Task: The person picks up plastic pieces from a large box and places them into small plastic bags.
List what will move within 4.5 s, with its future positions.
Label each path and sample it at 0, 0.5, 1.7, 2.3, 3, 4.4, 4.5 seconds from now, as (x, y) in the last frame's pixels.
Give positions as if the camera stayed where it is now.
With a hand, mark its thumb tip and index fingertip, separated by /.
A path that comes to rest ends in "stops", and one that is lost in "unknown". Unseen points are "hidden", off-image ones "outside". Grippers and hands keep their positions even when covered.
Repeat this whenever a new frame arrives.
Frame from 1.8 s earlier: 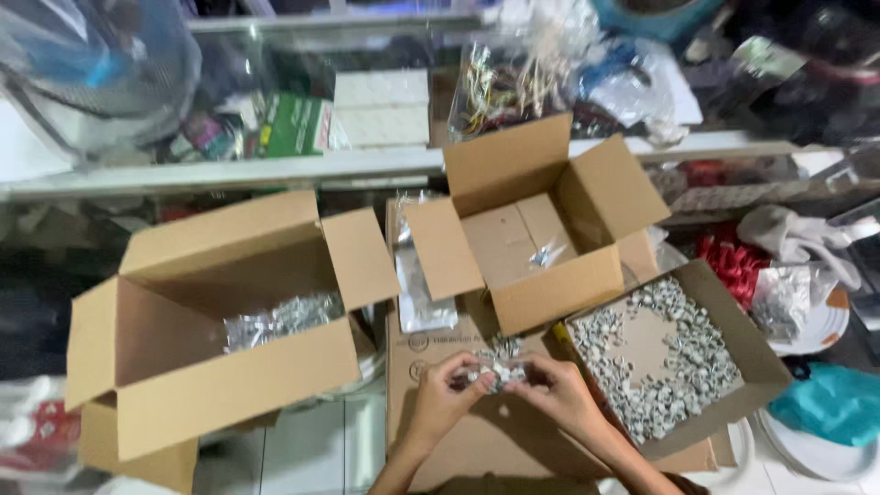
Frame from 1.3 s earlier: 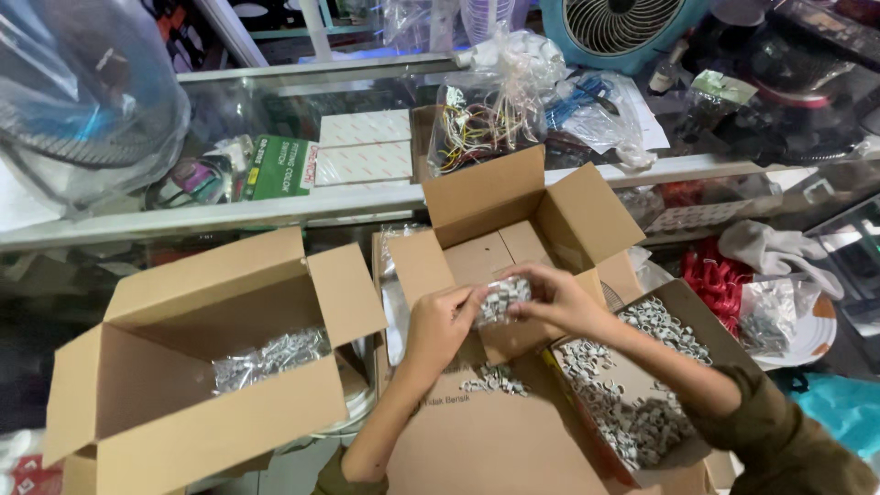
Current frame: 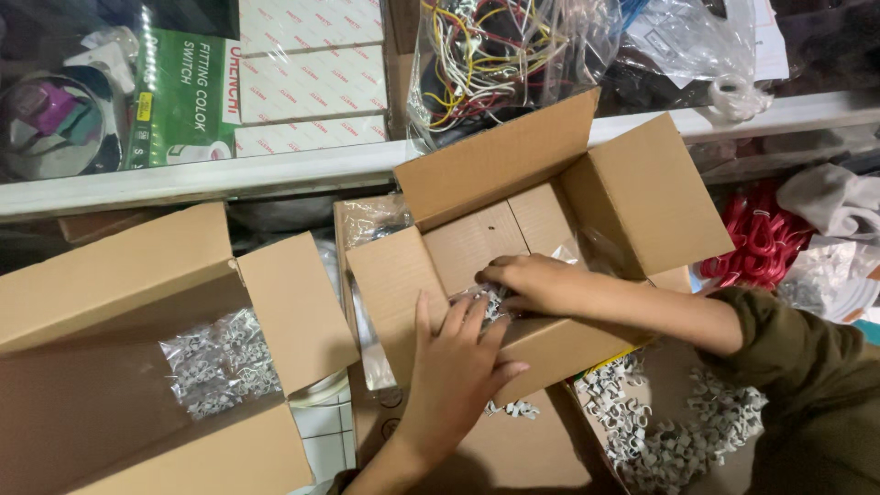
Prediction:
filled clear bag of white clips: (484, 300) (486, 371) stops
stack of empty plastic bags: (369, 302) (369, 302) (369, 302) (412, 382) (434, 474) outside (440, 494)
small clear plastic bag: hidden hidden hidden hidden hidden (524, 476) (571, 489)
left hand: (527, 364)/(501, 313) (533, 368)/(509, 333) (420, 416)/(419, 406) (458, 421)/(422, 379) outside/(407, 479) outside/(432, 487) outside/(419, 480)
right hand: (506, 309)/(477, 279) (534, 257)/(509, 243) (623, 486)/(612, 455) outside (492, 438)/(494, 420) outside/(574, 487) outside/(602, 490)

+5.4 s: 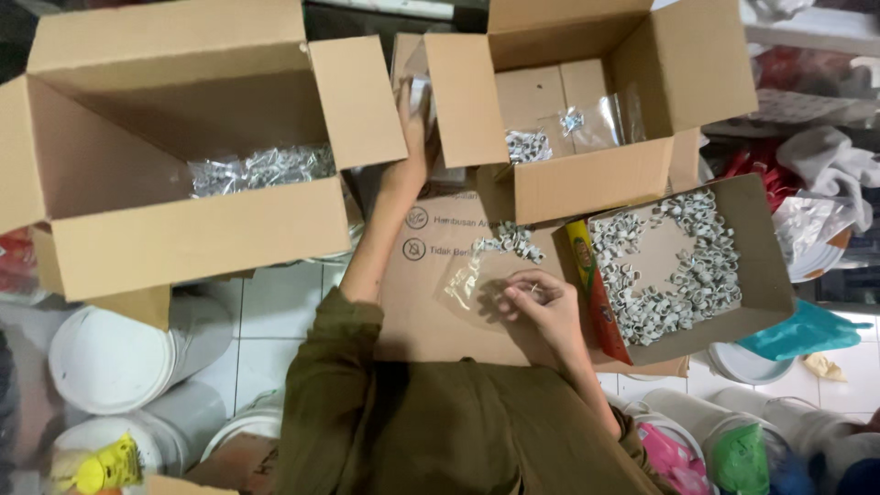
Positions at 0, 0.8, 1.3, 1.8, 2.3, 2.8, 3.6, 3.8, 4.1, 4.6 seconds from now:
stack of empty plastic bags: (419, 110) (408, 130) stops
small clear plastic bag: (476, 290) (474, 287) (472, 314) (468, 311) (479, 308) (498, 299) (490, 295) stops
left hand: (432, 130)/(427, 84) (448, 271)/(448, 266) (484, 297)/(486, 289) (478, 282)/(482, 276) (482, 288)/(483, 283) (509, 318)/(504, 255) (496, 316)/(488, 259) stops
right hand: (511, 291)/(508, 282) (513, 279)/(513, 278) (501, 295)/(503, 283) (499, 303)/(496, 294) (493, 309)/(492, 298) (512, 286)/(504, 278) (527, 266)/(535, 252) (533, 264)/(538, 253) (537, 259)/(542, 249) (524, 283)/(527, 264)

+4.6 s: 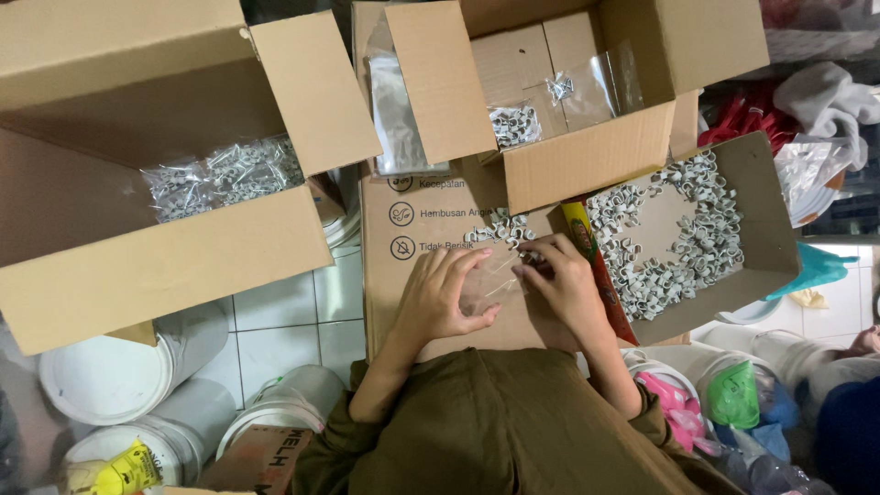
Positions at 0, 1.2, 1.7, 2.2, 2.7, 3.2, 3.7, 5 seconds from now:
pinch of white cable clips: hidden hidden (526, 250) (516, 260) (546, 250) (490, 288) hidden hidden
pinch of white cable clips: hidden hidden hidden hidden hidden hidden (518, 228) (521, 248)
right hand: (522, 268)/(525, 247) (543, 263)/(536, 248) (518, 257)/(519, 240) (514, 270)/(515, 253) (556, 249)/(546, 248) (514, 299)/(500, 279) (518, 246)/(524, 226) (524, 251)/(532, 244)

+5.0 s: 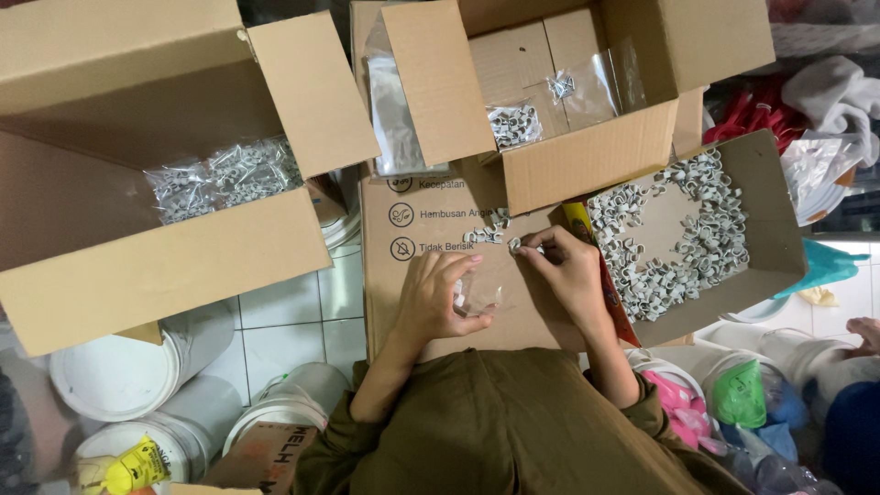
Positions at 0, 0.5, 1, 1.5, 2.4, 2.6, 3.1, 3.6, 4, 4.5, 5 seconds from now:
small clear plastic bag: (480, 292) (480, 292) (479, 293) (478, 292) (482, 291) (483, 292) (463, 304) (459, 303) (461, 303) (475, 293) (474, 293)
pinch of white cable clips: (520, 246) (518, 258) (506, 253) (514, 255) (511, 293) (504, 290) hidden hidden hidden hidden hidden
pinch of white cable clips: hidden hidden hidden hidden hidden hidden (499, 250) (506, 261) (507, 267) (535, 272) (492, 286)
right hand: (523, 250)/(530, 242) (516, 267)/(525, 251) (511, 261)/(511, 243) (514, 262)/(513, 247) (519, 297)/(514, 280) (518, 294)/(511, 274) (500, 267)/(505, 241) (517, 272)/(511, 248) (508, 273)/(508, 256) (536, 275)/(539, 262) (510, 301)/(502, 287)

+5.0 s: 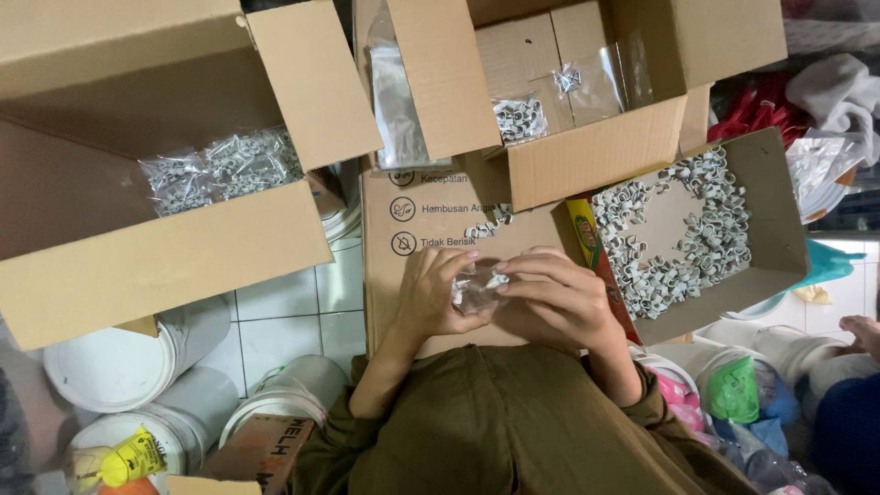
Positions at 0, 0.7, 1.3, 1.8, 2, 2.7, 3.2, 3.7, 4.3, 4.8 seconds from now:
small clear plastic bag: (477, 287) (442, 316) (451, 306) (471, 289) (475, 288) (473, 291) (465, 295) (468, 294) stops
pinch of white cable clips: (478, 231) (475, 233) (488, 242) (539, 266) (512, 295) hidden hidden hidden hidden hidden
pinch of white cable clips: hidden hidden hidden hidden hidden hidden (495, 230) (516, 232) (508, 243) (545, 258)
left hand: (495, 308)/(473, 251) (467, 317)/(416, 293) (474, 314)/(430, 270) (487, 303)/(457, 255) (484, 311)/(463, 250) (492, 309)/(464, 245) (488, 306)/(454, 251) (488, 305)/(459, 251) stops
right hand: (515, 296)/(507, 282) (480, 251)/(477, 225) (496, 248)/(495, 233) (544, 272)/(540, 259) (508, 293)/(518, 279) (507, 296)/(505, 279) (499, 247)/(501, 224) (511, 240)/(518, 218) (506, 247)/(506, 232) (554, 267)/(554, 261)

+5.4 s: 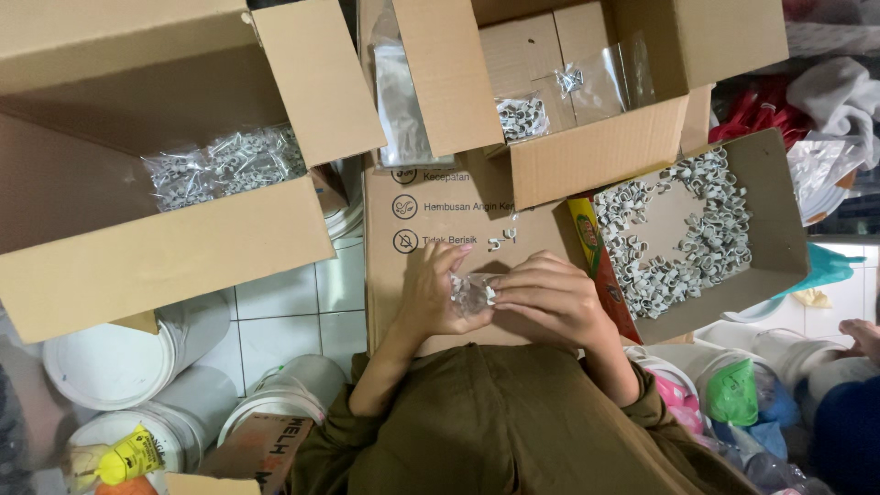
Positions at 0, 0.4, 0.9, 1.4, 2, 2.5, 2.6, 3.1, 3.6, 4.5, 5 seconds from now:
small clear plastic bag: (472, 292) (474, 290) (467, 292) (426, 297) (457, 292) (462, 289) (463, 290) (465, 286) stops
pinch of white cable clips: (502, 239) (502, 239) (502, 239) (497, 243) (544, 269) (481, 286) hidden hidden hidden hidden hidden
white cable clip: hidden hidden hidden hidden hidden hidden hidden hidden hidden (523, 211) (489, 297)
left hand: (491, 307)/(465, 246) (495, 309)/(462, 250) (490, 303)/(453, 253) (448, 316)/(383, 271) (476, 305)/(419, 254) (487, 309)/(440, 255) (488, 308)/(441, 256) (482, 299)/(437, 251) (476, 290)/(430, 243) (480, 288)/(439, 247) (481, 298)/(444, 252)
right hand: (502, 307)/(500, 293) (517, 292)/(519, 278) (524, 255)/(526, 237) (493, 251)/(496, 236) (547, 274)/(536, 261) (493, 302)/(488, 284) (495, 301)/(490, 283) (484, 310)/(486, 242) (514, 236)/(515, 216) (524, 217)/(532, 206) (501, 301)/(498, 283)

